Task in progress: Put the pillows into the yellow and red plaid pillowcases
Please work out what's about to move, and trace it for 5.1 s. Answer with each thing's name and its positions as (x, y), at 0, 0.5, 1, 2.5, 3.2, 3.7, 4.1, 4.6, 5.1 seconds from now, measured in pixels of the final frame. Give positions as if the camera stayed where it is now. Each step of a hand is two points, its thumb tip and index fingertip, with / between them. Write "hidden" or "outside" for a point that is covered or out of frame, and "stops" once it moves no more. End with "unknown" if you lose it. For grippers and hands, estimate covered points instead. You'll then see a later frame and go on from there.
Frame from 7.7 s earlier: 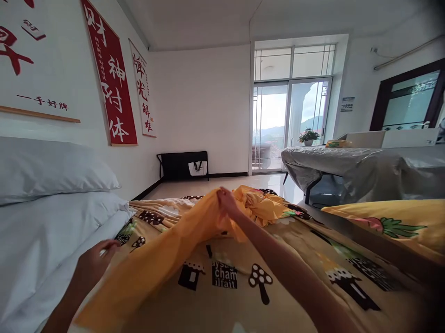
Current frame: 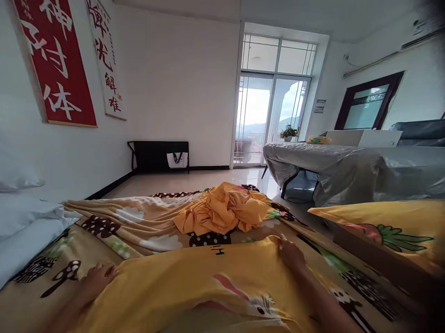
yellow pillowcase with rabbit print: (198, 291) (197, 280) (200, 275) (201, 292) (197, 305) (197, 306) (198, 305) (197, 312) (195, 306)
right hand: (281, 243)/(278, 242) (274, 236)/(271, 233) (273, 237)/(267, 230) (220, 290)/(218, 288) outside/(195, 328) outside (195, 325)/(181, 323) (225, 288)/(221, 272) (207, 279)/(201, 267)

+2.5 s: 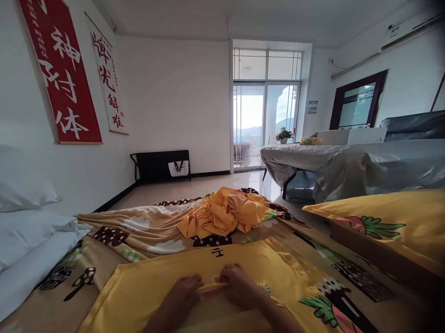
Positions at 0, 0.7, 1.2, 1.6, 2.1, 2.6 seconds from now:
yellow pillowcase with rabbit print: (205, 289) (202, 300) (202, 299) (203, 298) (202, 306) (200, 302)
left hand: (198, 295)/(205, 293) (206, 303)/(215, 296) (204, 301)/(213, 288) (201, 304)/(211, 285) (178, 290)/(181, 275) (189, 274)/(193, 261)
right hand: (223, 286)/(221, 285) outside/(201, 320) outside (199, 313)/(188, 313) (227, 283)/(223, 270) (210, 277)/(205, 266)

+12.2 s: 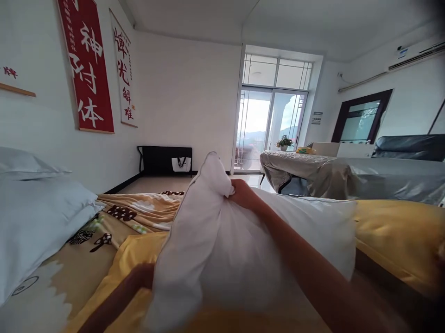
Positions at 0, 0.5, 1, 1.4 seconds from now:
yellow pillowcase with rabbit print: (129, 287) (125, 290) (122, 293) (118, 303)
white pillow: (254, 245) (260, 262) (254, 256) (273, 265)
right hand: (228, 196)/(223, 195) (201, 236)/(194, 240) (195, 289)/(186, 268) (185, 322)/(168, 296)

